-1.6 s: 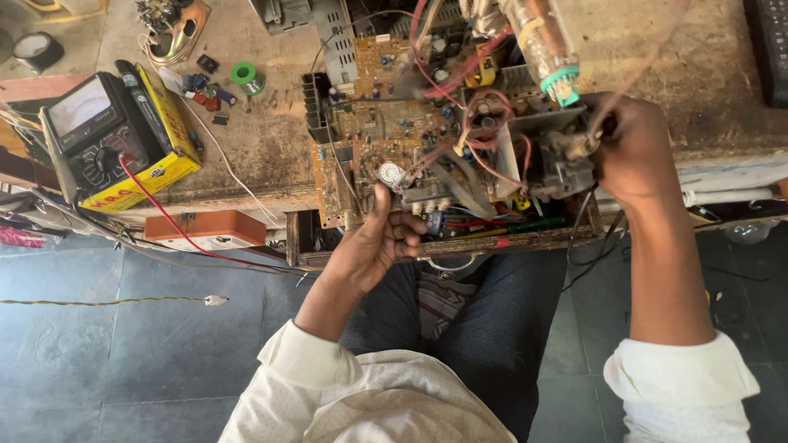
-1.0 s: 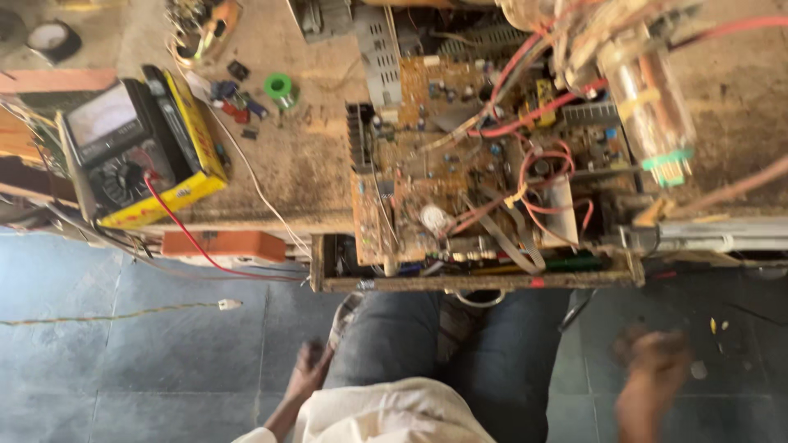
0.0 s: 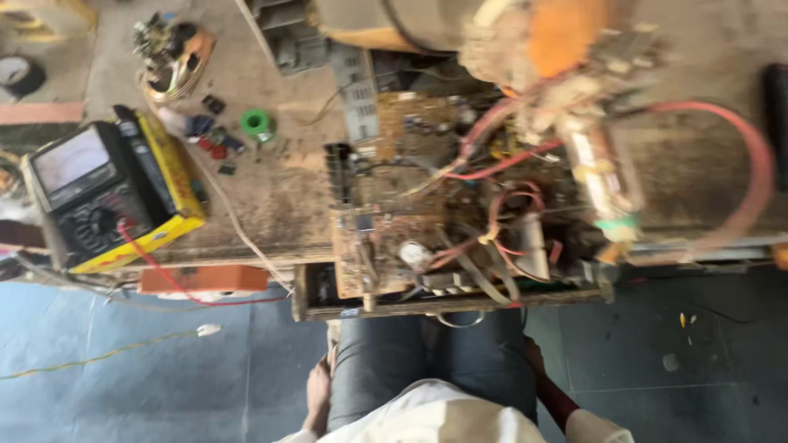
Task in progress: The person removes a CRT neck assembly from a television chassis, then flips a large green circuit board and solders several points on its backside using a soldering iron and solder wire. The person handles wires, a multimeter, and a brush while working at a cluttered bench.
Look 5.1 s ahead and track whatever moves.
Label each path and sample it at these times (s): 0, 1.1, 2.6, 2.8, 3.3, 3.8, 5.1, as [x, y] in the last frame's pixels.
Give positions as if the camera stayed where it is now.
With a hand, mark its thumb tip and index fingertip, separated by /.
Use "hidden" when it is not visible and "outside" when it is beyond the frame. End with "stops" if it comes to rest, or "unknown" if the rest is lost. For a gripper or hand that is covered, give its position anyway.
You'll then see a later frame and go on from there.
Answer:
bundle of coloured yoke wires: [465, 150] [465, 150] [374, 119] [382, 109] [384, 109] [379, 96] hidden
left hand: [338, 344]/[332, 339] outside [338, 198]/[347, 168] [360, 178]/[364, 164] [407, 164]/[412, 147] [342, 176]/[363, 160] [398, 301]/[449, 298]
right hand: [504, 325]/[507, 320] [619, 282]/[614, 271] [640, 211]/[651, 200] [635, 218]/[655, 190] [494, 172]/[475, 132] [721, 37]/outside outside

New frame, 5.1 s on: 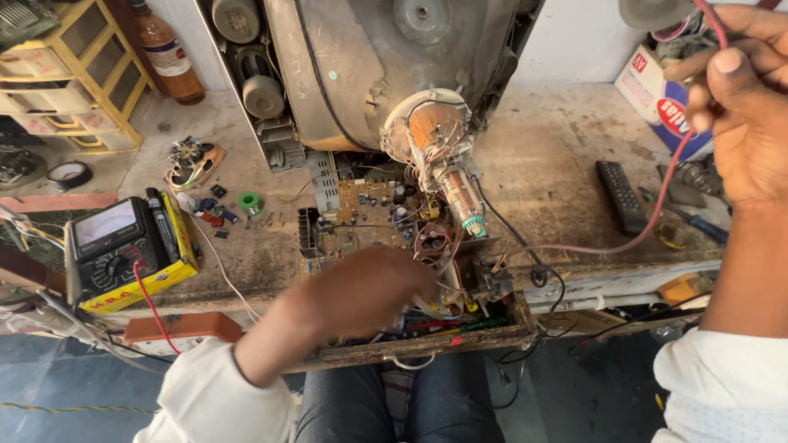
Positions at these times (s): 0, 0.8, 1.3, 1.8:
anode suction cap with red cable: [659, 10] [452, 5] [407, 7] outside
left hand: [401, 289]/[436, 290] [258, 219]/[266, 200] [397, 12]/[383, 16] outside
right hand: [726, 66]/[723, 45] [520, 16]/[516, 11] [478, 24]/[478, 18] [465, 27]/outside

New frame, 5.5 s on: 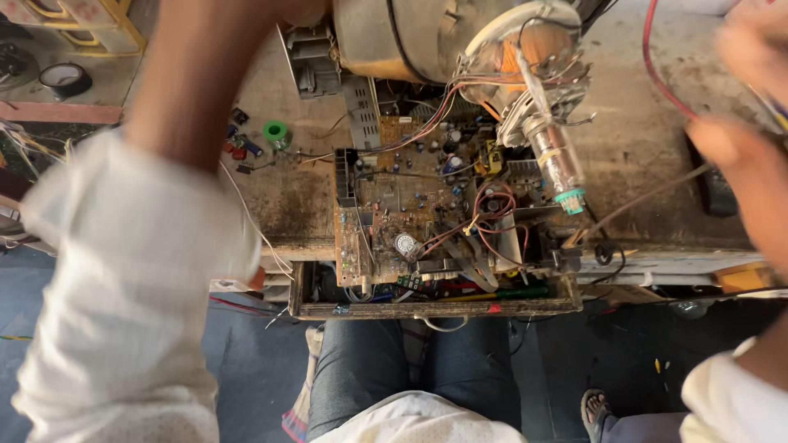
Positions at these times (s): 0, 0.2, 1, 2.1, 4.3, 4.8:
small CRT neck board with white socket: [405, 245] [405, 245] [416, 226] [600, 229] [587, 246] [579, 210]
right hand: [654, 115]/[657, 63] [679, 259]/[680, 223] [562, 343]/[574, 324] [631, 240]/[667, 191] [633, 227]/[647, 174] [663, 234]/[744, 205]

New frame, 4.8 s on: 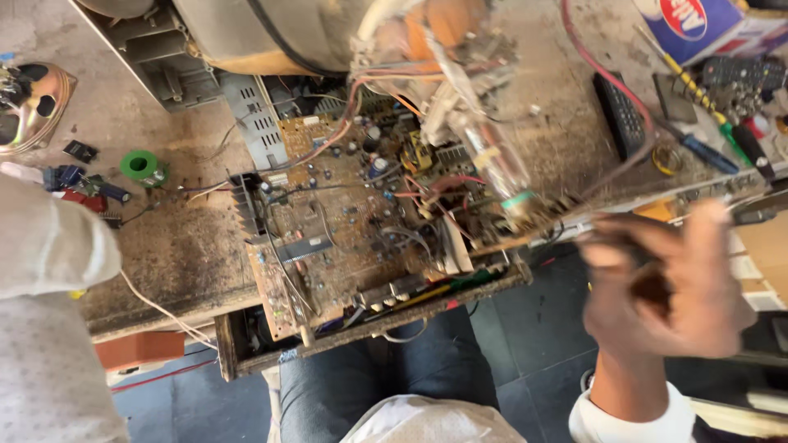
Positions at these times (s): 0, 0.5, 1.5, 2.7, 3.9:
large main circuit board: [351, 221] [351, 221] [378, 247] outside [398, 321]
right hand: [608, 245]/[683, 209] [548, 275]/[557, 262] [526, 259]/[524, 259] [747, 392]/[743, 383] [536, 231]/[535, 229]

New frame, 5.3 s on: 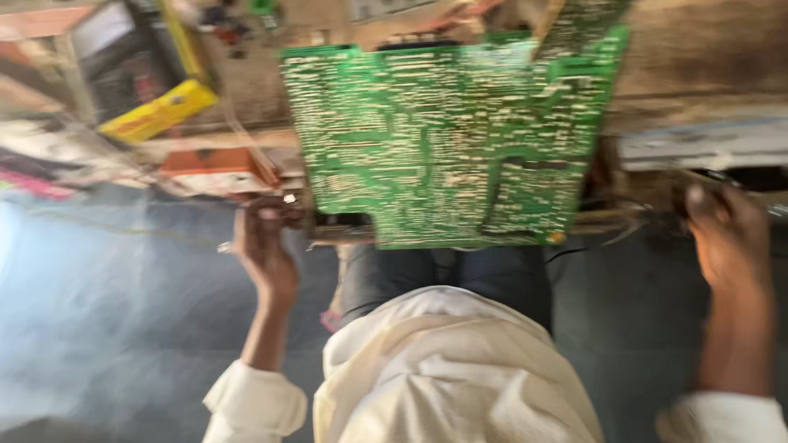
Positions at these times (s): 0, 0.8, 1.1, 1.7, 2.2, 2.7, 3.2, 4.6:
red-handled paintbrush: hidden hidden [626, 170] [774, 160] [431, 284] [508, 202] [585, 209] outside
left hand: [264, 207]/[273, 202] [322, 231]/[304, 220] [327, 234]/[312, 223] [352, 242]/[341, 228] [349, 247]/[340, 236] [328, 241]/[310, 228] [314, 229]/[297, 219] [288, 181]/[264, 172]
right hand: [687, 188]/[684, 187] [599, 184]/[616, 172] [631, 195]/[652, 179] outside [539, 305]/[498, 283] [538, 272]/[527, 266] [563, 265]/[562, 246] outside

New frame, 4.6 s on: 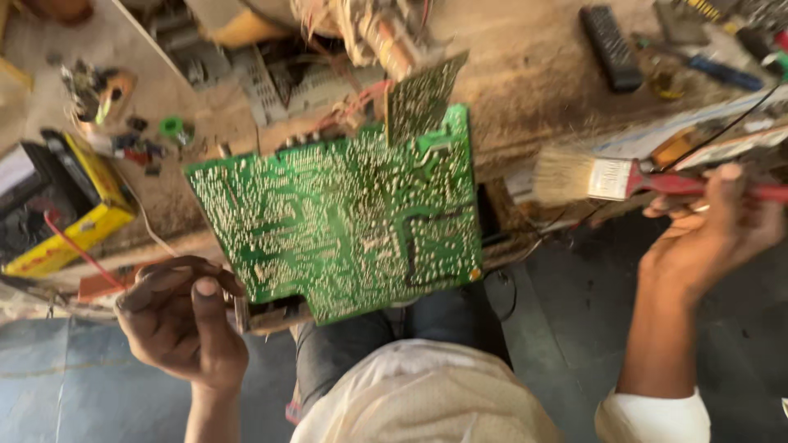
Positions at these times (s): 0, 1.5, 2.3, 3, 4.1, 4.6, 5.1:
red-handled paintbrush: [634, 180] [581, 59] stops
bundle of coloured yoke wires: hidden outside [210, 17] [304, 47] stops
black power cord: hidden [445, 31] [465, 72] [481, 105] [481, 140] [473, 147] [482, 143]
left hand: [203, 279]/[179, 276] outside [156, 113]/[146, 103] [389, 245]/[384, 214] [467, 150]/[467, 135] [458, 147]/[457, 137] [475, 151]/[472, 142]
right hand: [725, 172]/[724, 171] outside [505, 29]/[493, 22] [475, 102]/[471, 76] [505, 148]/[501, 123] [608, 150]/[608, 148] [666, 81]/[714, 62]

